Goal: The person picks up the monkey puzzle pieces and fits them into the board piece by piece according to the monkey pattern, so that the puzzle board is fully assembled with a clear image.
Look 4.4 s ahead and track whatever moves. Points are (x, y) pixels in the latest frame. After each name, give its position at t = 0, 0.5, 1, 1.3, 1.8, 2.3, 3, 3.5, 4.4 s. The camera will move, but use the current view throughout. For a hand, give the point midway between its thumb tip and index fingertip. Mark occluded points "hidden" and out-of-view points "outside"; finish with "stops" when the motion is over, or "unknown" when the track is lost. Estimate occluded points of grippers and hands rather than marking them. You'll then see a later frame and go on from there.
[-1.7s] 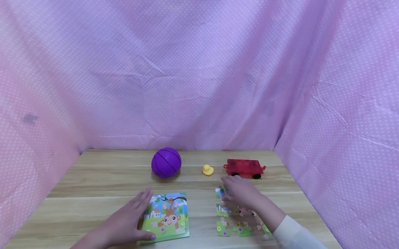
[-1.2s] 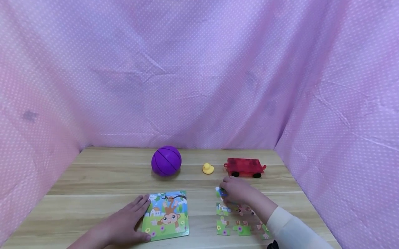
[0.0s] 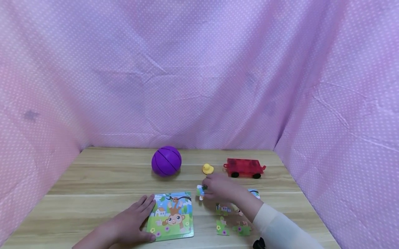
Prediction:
sky and cloud corner puzzle piece: (203, 192) (176, 199) (170, 199) (166, 201) (161, 201) stops
right hand: (202, 195) (177, 211) (170, 211) (166, 210) (161, 208) (158, 207) (158, 207) (189, 193) (236, 196)

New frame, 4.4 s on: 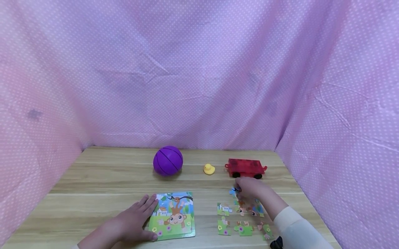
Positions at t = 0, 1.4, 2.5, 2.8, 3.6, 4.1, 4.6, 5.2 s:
monkey tail edge puzzle piece: (236, 192) (182, 197) (174, 199) (173, 199) (170, 200) (171, 199) (173, 199) (174, 199)
right hand: (237, 196) (184, 200) (171, 209) (170, 208) (165, 207) (166, 206) (172, 210) (200, 196)

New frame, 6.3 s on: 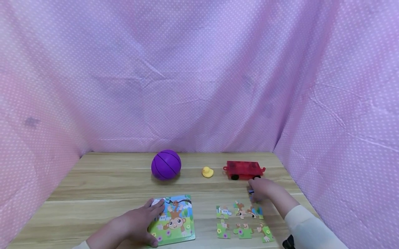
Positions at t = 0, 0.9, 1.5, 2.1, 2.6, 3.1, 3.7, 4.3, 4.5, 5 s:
tree branch corner puzzle piece: (253, 194) (234, 188) (197, 198) (187, 203) (185, 203) (183, 204) stops
right hand: (251, 197) (231, 187) (194, 197) (182, 205) (180, 210) (177, 210) stops

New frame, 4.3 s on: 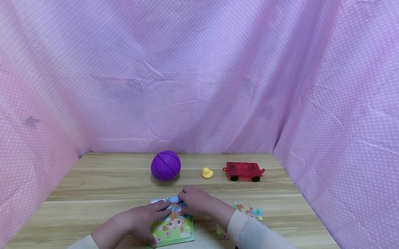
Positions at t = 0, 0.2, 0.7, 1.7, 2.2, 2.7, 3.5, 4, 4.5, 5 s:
house and fence puzzle piece: (223, 213) (223, 213) (223, 213) (223, 213) (223, 213) (222, 212) (213, 207) (186, 216) (173, 221) (169, 223)
right hand: (177, 212) (177, 211) (177, 212) (182, 219) (197, 202) (228, 213) (219, 208) (189, 216) (174, 226) (171, 233)

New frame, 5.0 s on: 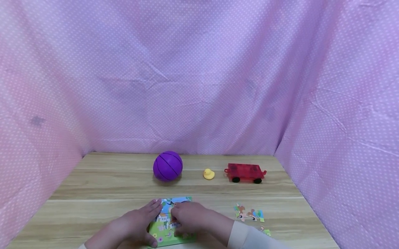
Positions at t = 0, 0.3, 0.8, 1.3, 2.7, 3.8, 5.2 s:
house and fence puzzle piece: (170, 223) (164, 223) (160, 221) stops
left hand: (158, 228) (158, 228) (157, 228) (159, 223) (151, 231) (155, 219) (155, 225)
right hand: (172, 233) (165, 234) (161, 231) (158, 226) (161, 229) (163, 227) (164, 226)

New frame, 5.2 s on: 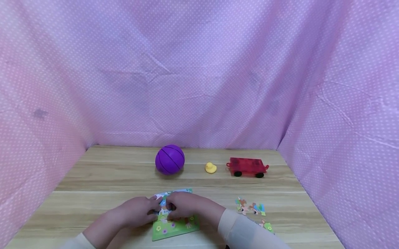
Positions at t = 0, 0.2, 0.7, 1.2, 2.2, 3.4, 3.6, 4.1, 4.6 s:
monkey face center puzzle piece: (243, 205) (243, 205) (243, 205) (243, 205) (230, 194) (179, 211) (177, 211) stops
right hand: (166, 218) (165, 220) (187, 209) (239, 208) (226, 193) (178, 206) (175, 206) (172, 213) (174, 214)

